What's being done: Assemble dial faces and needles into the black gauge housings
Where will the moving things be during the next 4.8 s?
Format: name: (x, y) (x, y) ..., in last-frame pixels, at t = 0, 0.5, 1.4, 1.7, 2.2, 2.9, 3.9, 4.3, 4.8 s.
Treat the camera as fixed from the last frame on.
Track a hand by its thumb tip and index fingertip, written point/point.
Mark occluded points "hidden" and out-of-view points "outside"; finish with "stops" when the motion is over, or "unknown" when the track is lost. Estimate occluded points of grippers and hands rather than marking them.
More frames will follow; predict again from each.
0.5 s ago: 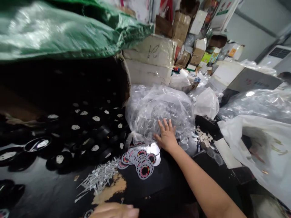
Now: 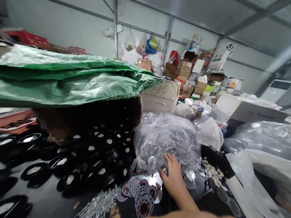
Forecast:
black gauge housing: (70, 181) (70, 181) hidden hidden outside outside outside outside outside
printed dial face: hidden hidden hidden hidden (152, 197) (155, 197) (129, 213) outside outside
pile of printed dial faces: (139, 193) (139, 193) (129, 190) (139, 189) stops
right hand: (163, 166)/(164, 152) (162, 175)/(163, 163) (130, 213)/(128, 190) (142, 195)/(136, 188) (130, 214)/(129, 211) (157, 205)/(157, 191) (137, 207)/(133, 208) (131, 217)/(137, 214) (118, 203)/(119, 204)

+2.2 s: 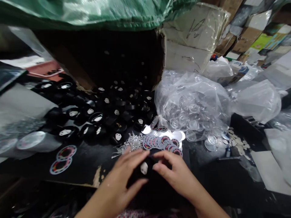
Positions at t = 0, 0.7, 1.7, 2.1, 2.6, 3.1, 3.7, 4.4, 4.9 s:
black gauge housing: (145, 168) (147, 171) (155, 162) (153, 166) (115, 165) (138, 162) (135, 160) (152, 163) (149, 169)
printed dial face: (176, 153) (176, 153) (156, 161) (152, 165) (111, 165) (125, 166) (131, 159) (152, 162) (159, 164)
white gauge needle: hidden hidden hidden hidden hidden hidden hidden (153, 164) (160, 166)
left hand: (140, 171)/(143, 149) (143, 164)/(149, 157) (149, 160)/(152, 155) (152, 168)/(153, 156) (114, 166)/(115, 158) (130, 163)/(134, 154) (133, 158)/(135, 150) (152, 164)/(151, 155) (152, 171)/(149, 163)
right hand: (156, 161)/(154, 157) (177, 158)/(177, 148) (161, 157)/(158, 156) (156, 162)/(161, 161) (143, 149)/(143, 150) (151, 149)/(153, 152) (149, 159)/(151, 158) (156, 163)/(157, 168) (154, 169)/(158, 177)

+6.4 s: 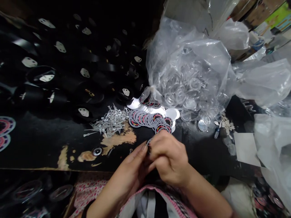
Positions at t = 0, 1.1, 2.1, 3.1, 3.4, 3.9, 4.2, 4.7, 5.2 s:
black gauge housing: (149, 149) (149, 146) (147, 149) (147, 151) (133, 161) (122, 179) (122, 202) (109, 216) (111, 198)
clear plastic lens cover: hidden hidden (186, 104) (148, 155) (135, 164) (125, 191) (119, 210) outside (107, 204)
left hand: (152, 145)/(154, 143) (143, 145)/(150, 138) (151, 146)/(149, 141) (154, 150)/(153, 134) (143, 164)/(144, 139) (117, 174)/(125, 162) (112, 207)/(128, 189) (85, 202)/(112, 202) (86, 186)/(110, 188)

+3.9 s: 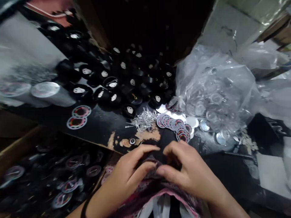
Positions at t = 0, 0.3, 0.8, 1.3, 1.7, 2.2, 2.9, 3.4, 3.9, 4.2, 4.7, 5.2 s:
black gauge housing: (157, 161) (155, 178) (149, 183) (147, 174) (146, 177) (136, 159) (144, 170) (101, 182) hidden hidden hidden hidden
clear plastic lens cover: (158, 171) (153, 183) (146, 186) (144, 177) (144, 180) hidden hidden hidden hidden hidden hidden hidden
pile of printed dial faces: (174, 125) (174, 125) (174, 125) (174, 125) (174, 125) (174, 125) (174, 125) (174, 125) (173, 122) (181, 119) (177, 114) (171, 122)
pile of white gauge needles: (145, 120) (145, 120) (145, 120) (145, 120) (145, 120) (145, 120) (145, 120) (145, 120) (145, 120) (145, 114) (144, 114) (138, 123)
left hand: (152, 157)/(158, 150) (155, 175)/(159, 171) (140, 166)/(149, 176) (138, 158)/(146, 167) (139, 162)/(146, 172) (123, 136)/(137, 151) (130, 154)/(142, 158) (87, 162)/(107, 171) (128, 143)/(134, 136) (159, 126)/(163, 116) (147, 129)/(153, 122) (127, 117)/(115, 98)
right hand: (152, 164)/(163, 160) (149, 191)/(165, 188) (143, 190)/(157, 191) (137, 192)/(155, 179) (141, 187)/(154, 184) (131, 180)/(147, 162) (140, 177)/(149, 173) (84, 208)/(113, 185) (156, 128)/(158, 113) (169, 125)/(165, 115) (162, 125)/(157, 120) (138, 72)/(154, 60)

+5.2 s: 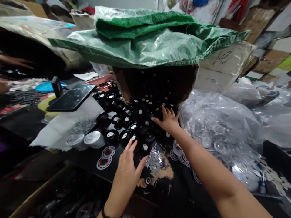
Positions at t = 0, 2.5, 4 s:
black gauge housing: (145, 148) (150, 157) (163, 178)
left hand: (145, 155)/(137, 140) (147, 156)/(149, 151) (153, 177)/(163, 163)

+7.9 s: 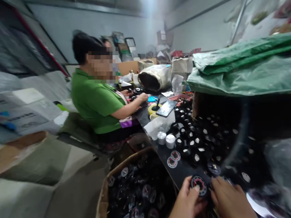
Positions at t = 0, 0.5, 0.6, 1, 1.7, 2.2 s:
black gauge housing: (199, 185) (209, 189) (217, 190) (235, 212) outside outside
printed dial face: (199, 185) (209, 189) (217, 190) (235, 213) outside hidden
left hand: (199, 183)/(198, 180) (207, 184)/(211, 184) (215, 187)/(223, 192) (235, 209)/(229, 199) outside outside
right hand: (216, 189)/(208, 187) (221, 189)/(219, 195) (231, 198)/(228, 201) outside outside outside

